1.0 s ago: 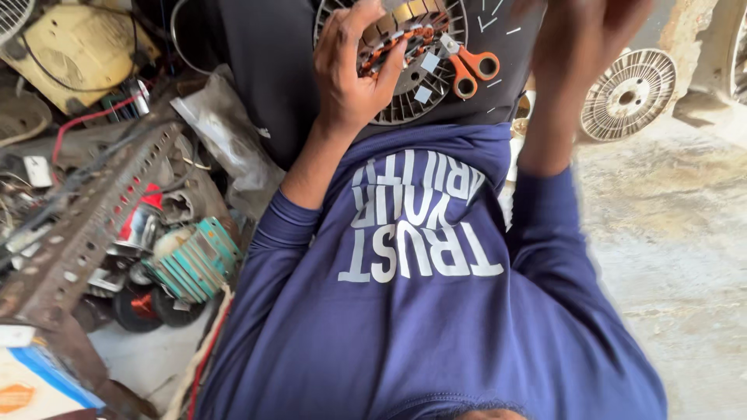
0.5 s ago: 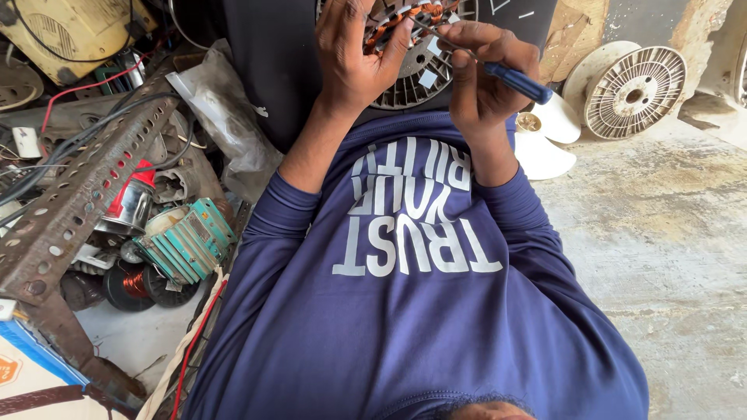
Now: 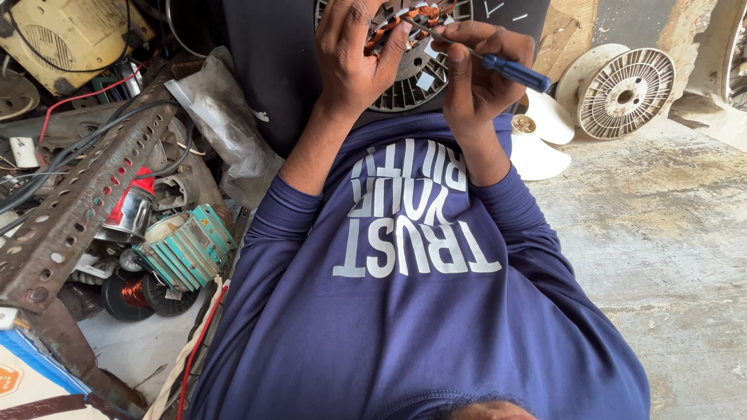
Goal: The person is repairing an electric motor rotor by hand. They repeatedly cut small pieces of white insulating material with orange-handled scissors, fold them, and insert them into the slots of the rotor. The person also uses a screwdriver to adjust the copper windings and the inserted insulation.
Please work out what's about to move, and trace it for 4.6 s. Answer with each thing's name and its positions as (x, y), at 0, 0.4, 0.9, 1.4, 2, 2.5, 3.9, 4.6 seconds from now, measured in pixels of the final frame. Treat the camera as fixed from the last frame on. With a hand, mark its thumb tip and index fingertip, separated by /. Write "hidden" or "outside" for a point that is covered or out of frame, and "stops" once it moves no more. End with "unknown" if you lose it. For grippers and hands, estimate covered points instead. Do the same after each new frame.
copper-wound motor rotor: (399, 16) (394, 16) (391, 2) (388, 9) (397, 9) (401, 10) (404, 20) (405, 17)
blue-handled screwdriver: (480, 56) (448, 81) (435, 78) (439, 69) (452, 88) (438, 86) (500, 83) (487, 78)
right hand: (458, 49)/(479, 45) (431, 66)/(464, 61) (419, 56)/(444, 66) (422, 47)/(433, 53) (437, 72)/(454, 84) (426, 61)/(444, 75) (486, 68)/(507, 75) (472, 64)/(490, 72)

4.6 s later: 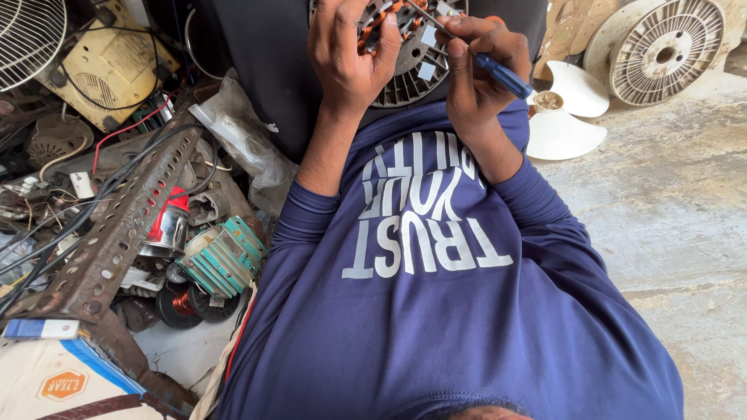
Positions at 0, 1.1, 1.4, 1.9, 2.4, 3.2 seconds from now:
copper-wound motor rotor: (385, 16) (359, 45) (359, 63) (357, 46) (363, 36) (375, 35)
blue-handled screwdriver: (474, 55) (498, 56) (522, 41) (508, 36) (514, 19) (464, 38)
left hand: (387, 14)/outside (375, 78)/outside (371, 89)/(341, 43) (368, 80)/(351, 52) (366, 43)/(359, 27) (372, 44)/(365, 18)
right hand: (457, 45)/(476, 49) (493, 48)/(508, 52) (514, 30)/(532, 29) (501, 32)/(513, 28) (501, 14)/(508, 8) (457, 21)/(443, 16)

